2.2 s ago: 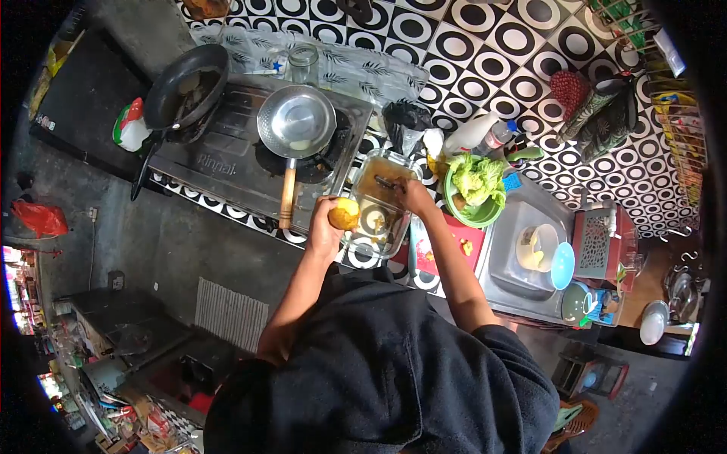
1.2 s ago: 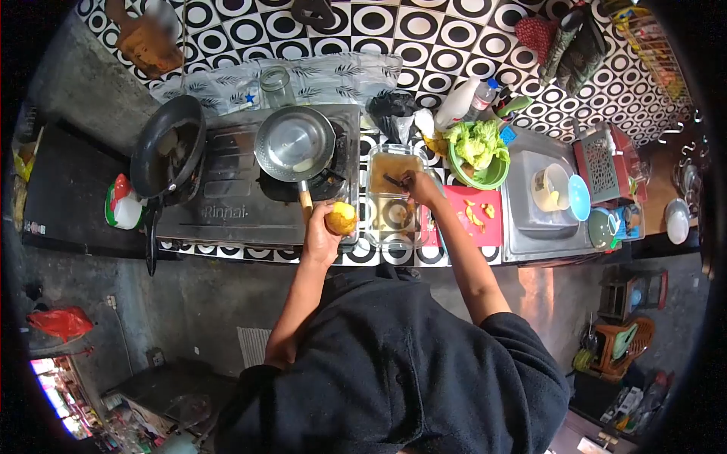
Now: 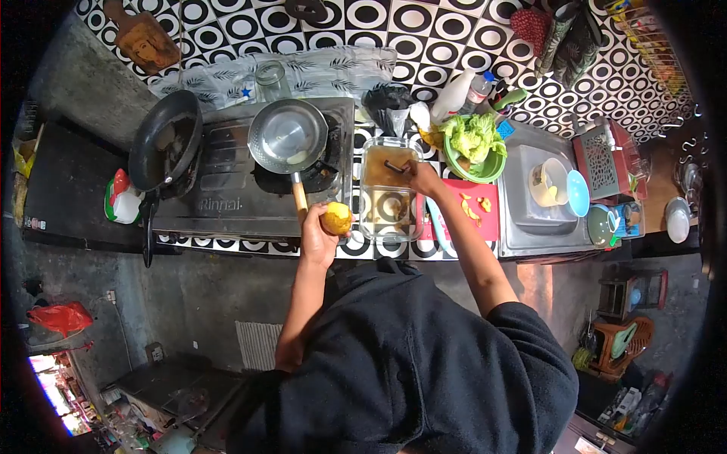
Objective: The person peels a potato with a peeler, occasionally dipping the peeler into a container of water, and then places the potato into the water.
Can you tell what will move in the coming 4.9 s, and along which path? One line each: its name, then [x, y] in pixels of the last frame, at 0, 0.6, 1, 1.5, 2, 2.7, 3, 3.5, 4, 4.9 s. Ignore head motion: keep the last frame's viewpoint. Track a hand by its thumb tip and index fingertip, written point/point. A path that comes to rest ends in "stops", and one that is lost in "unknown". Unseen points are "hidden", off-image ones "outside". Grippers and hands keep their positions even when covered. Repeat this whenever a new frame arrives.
partly peeled potato: [336, 219] [329, 212] [325, 212] [337, 212] [386, 200] [415, 213] [424, 221] [419, 223] [383, 246] [446, 249]
black peeler: [398, 168] [393, 174] [391, 174] [395, 164] [418, 163] [429, 189] [439, 206] [440, 218] [417, 241] [480, 252]
left hand: [322, 204]/[335, 203] [317, 197]/[329, 199] [312, 197]/[325, 199] [324, 196]/[335, 197] [374, 185]/[383, 185] [406, 197]/[415, 196] [413, 207]/[422, 204] [408, 206]/[420, 205] [372, 225]/[387, 227] [438, 229]/[449, 227]
right hand: [406, 175]/[405, 168] [403, 180]/[403, 174] [401, 179]/[401, 176] [404, 166]/[400, 174] [425, 168]/[424, 179] [435, 197]/[433, 196] [442, 213]/[441, 209] [442, 230]/[439, 223] [415, 254]/[413, 240] [479, 267]/[476, 248]

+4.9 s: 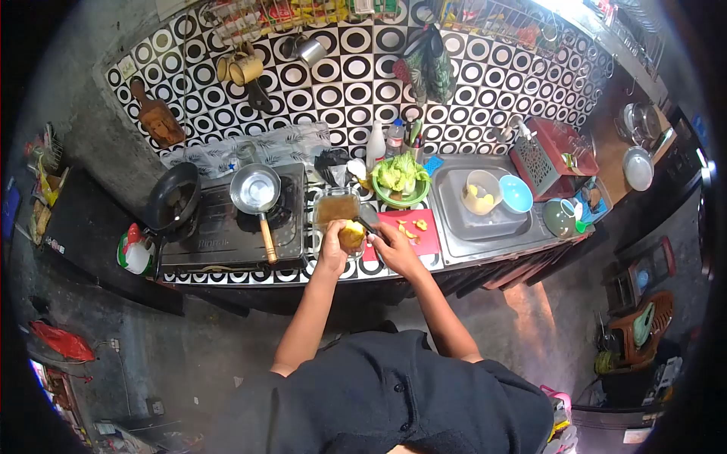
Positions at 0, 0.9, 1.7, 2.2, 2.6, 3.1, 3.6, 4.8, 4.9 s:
partly peeled potato: [351, 236] [350, 229] [328, 219] [310, 207] [316, 193] [332, 184] [323, 170] [329, 185] [332, 186]
black peeler: [370, 229] [367, 223] [344, 210] [325, 202] [331, 189] [348, 179] [341, 164] [352, 187] [354, 186]
left hand: [339, 221]/[350, 221] [346, 227]/[346, 216] [339, 223]/[326, 209] [320, 210]/[316, 193] [326, 195]/[321, 181] [343, 184]/[334, 173] [328, 178]/[322, 157] [313, 179]/[330, 172] [317, 178]/[333, 174]
right hand: [370, 239]/[370, 229] [369, 233]/[367, 223] [345, 218]/[343, 205] [326, 210]/[325, 199] [333, 197]/[330, 183] [352, 186]/[348, 175] [345, 174]/[341, 160] [356, 200]/[356, 186] [358, 199]/[357, 186]

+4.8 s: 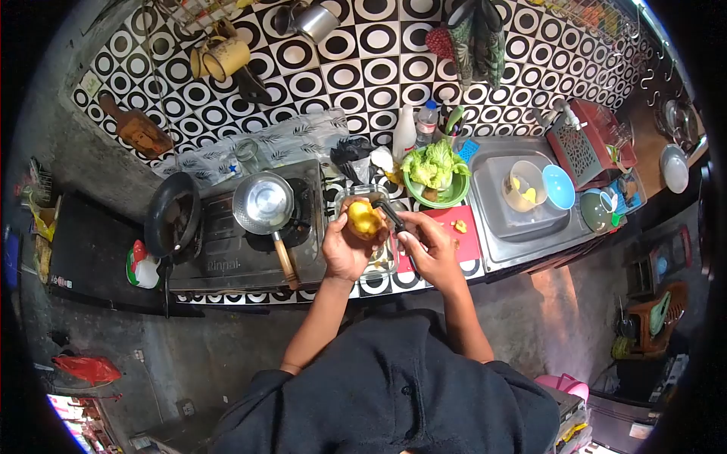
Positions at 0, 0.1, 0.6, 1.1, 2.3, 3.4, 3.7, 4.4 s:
partly peeled potato: [363, 219] [368, 220] [406, 235] [426, 238] [438, 243] [370, 240] [345, 240] [304, 247]
black peeler: [394, 219] [398, 220] [421, 229] [444, 235] [459, 235] [392, 239] [366, 235] [322, 238]
left hand: [340, 213]/[362, 199] [345, 211]/[367, 201] [387, 225]/[401, 213] [409, 225]/[421, 216] [425, 233]/[435, 225] [353, 230]/[367, 223] [326, 233]/[343, 223] [285, 240]/[301, 230]
right hand: [401, 237]/[400, 218] [404, 238]/[401, 219] [429, 248]/[427, 226] [447, 253]/[446, 231] [460, 251]/[460, 233] [398, 254]/[395, 237] [373, 251]/[370, 233] [331, 254]/[325, 235]

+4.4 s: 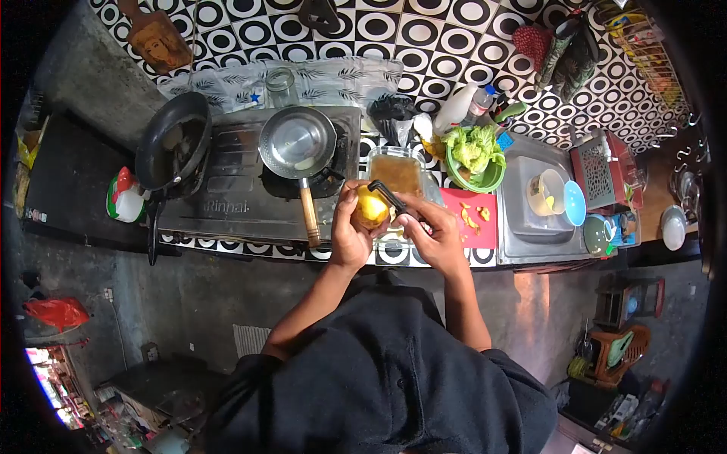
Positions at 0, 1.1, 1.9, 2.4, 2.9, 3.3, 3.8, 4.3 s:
partly peeled potato: [370, 207] [322, 218] [314, 220] [314, 224] [315, 230] [325, 230] [370, 218] [389, 242]
black peeler: [393, 200] [338, 213] [331, 216] [331, 219] [328, 221] [353, 217] [416, 189] [411, 177]
left hand: [350, 194]/[368, 186] [297, 198]/[318, 197] [291, 204]/[314, 200] [290, 206]/[315, 203] [292, 213]/[316, 209] [301, 213]/[325, 207] [351, 206]/[371, 202] [369, 236]/[388, 233]
right hand: [401, 221]/[398, 197] [343, 227]/[336, 203] [338, 229]/[329, 205] [340, 233]/[330, 208] [337, 235]/[328, 211] [359, 230]/[352, 208] [421, 207]/[418, 192] [420, 182]/[420, 179]

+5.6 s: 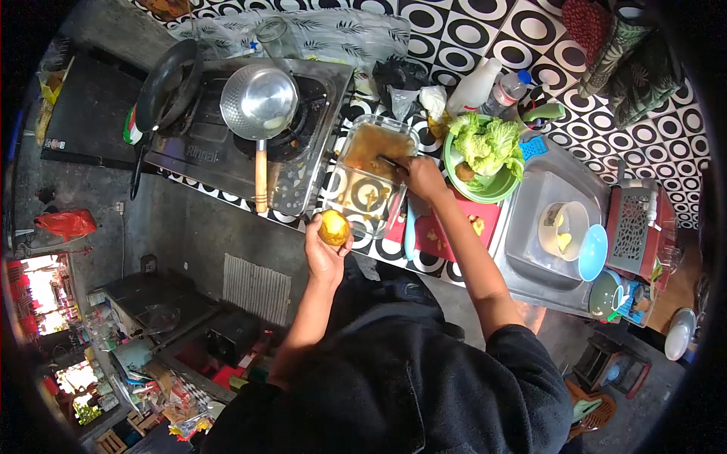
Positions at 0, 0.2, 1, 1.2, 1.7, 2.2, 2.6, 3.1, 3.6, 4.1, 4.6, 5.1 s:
partly peeled potato: [333, 228] [333, 222] [289, 190] [287, 187] [281, 194] [267, 195] [259, 197] [255, 197] [283, 210] [340, 222] [363, 237] [388, 245]
black peeler: [394, 165] [394, 162] [392, 151] [375, 150] [279, 199] [269, 205] [256, 209] [252, 207] [288, 216] [360, 226] [385, 236] [412, 245]
left hand: [315, 215]/[336, 217] [316, 207]/[339, 211] [275, 171]/[299, 184] [273, 168]/[295, 178] [268, 169]/[289, 176] [246, 173]/[271, 171] [241, 176]/[264, 175] [238, 180]/[257, 174] [263, 190]/[288, 185] [318, 198]/[344, 197] [344, 218]/[366, 216] [372, 225]/[399, 226]
right hand: [401, 171]/[401, 163] [402, 170]/[400, 162] [397, 161]/[399, 149] [379, 168]/[383, 154] [283, 217]/[285, 194] [274, 221]/[273, 198] [263, 224]/[258, 202] [258, 223]/[254, 201] [296, 234]/[293, 210] [367, 241]/[366, 219] [394, 248]/[390, 229] [420, 260]/[418, 240]

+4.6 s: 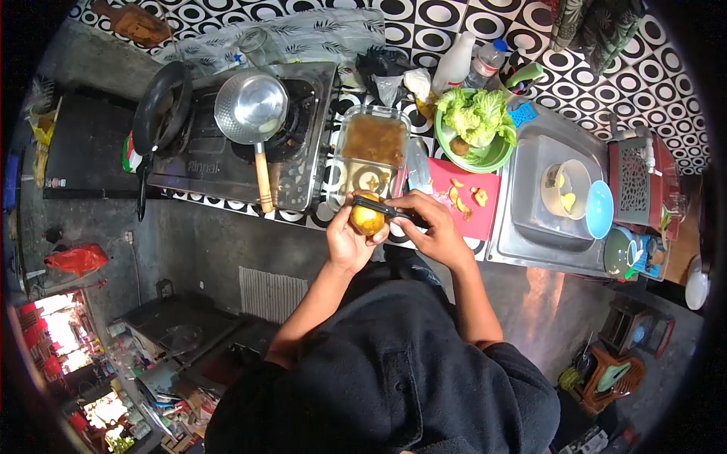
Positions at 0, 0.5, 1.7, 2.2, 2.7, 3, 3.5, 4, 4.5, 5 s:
partly peeled potato: [367, 216] [392, 220] [367, 220] [318, 211] [283, 212] [265, 216] [249, 213] [256, 210] [285, 210] [333, 208]
black peeler: [387, 210] [415, 216] [385, 211] [333, 202] [288, 207] [275, 214] [261, 208] [264, 205] [297, 205] [357, 201]
left hand: [347, 200]/[367, 196] [374, 203]/[400, 200] [345, 203]/[370, 198] [296, 193]/[322, 187] [266, 195]/[287, 192] [248, 193]/[268, 191] [233, 195]/[251, 193] [243, 190]/[259, 194] [271, 189]/[291, 191] [320, 182]/[349, 194]
right hand: [398, 221]/[392, 203] [425, 229]/[420, 209] [393, 223]/[389, 206] [344, 215]/[336, 193] [299, 220]/[289, 199] [284, 226]/[276, 207] [271, 221]/[261, 203] [274, 219]/[264, 199] [306, 220]/[300, 198] [363, 215]/[364, 194]

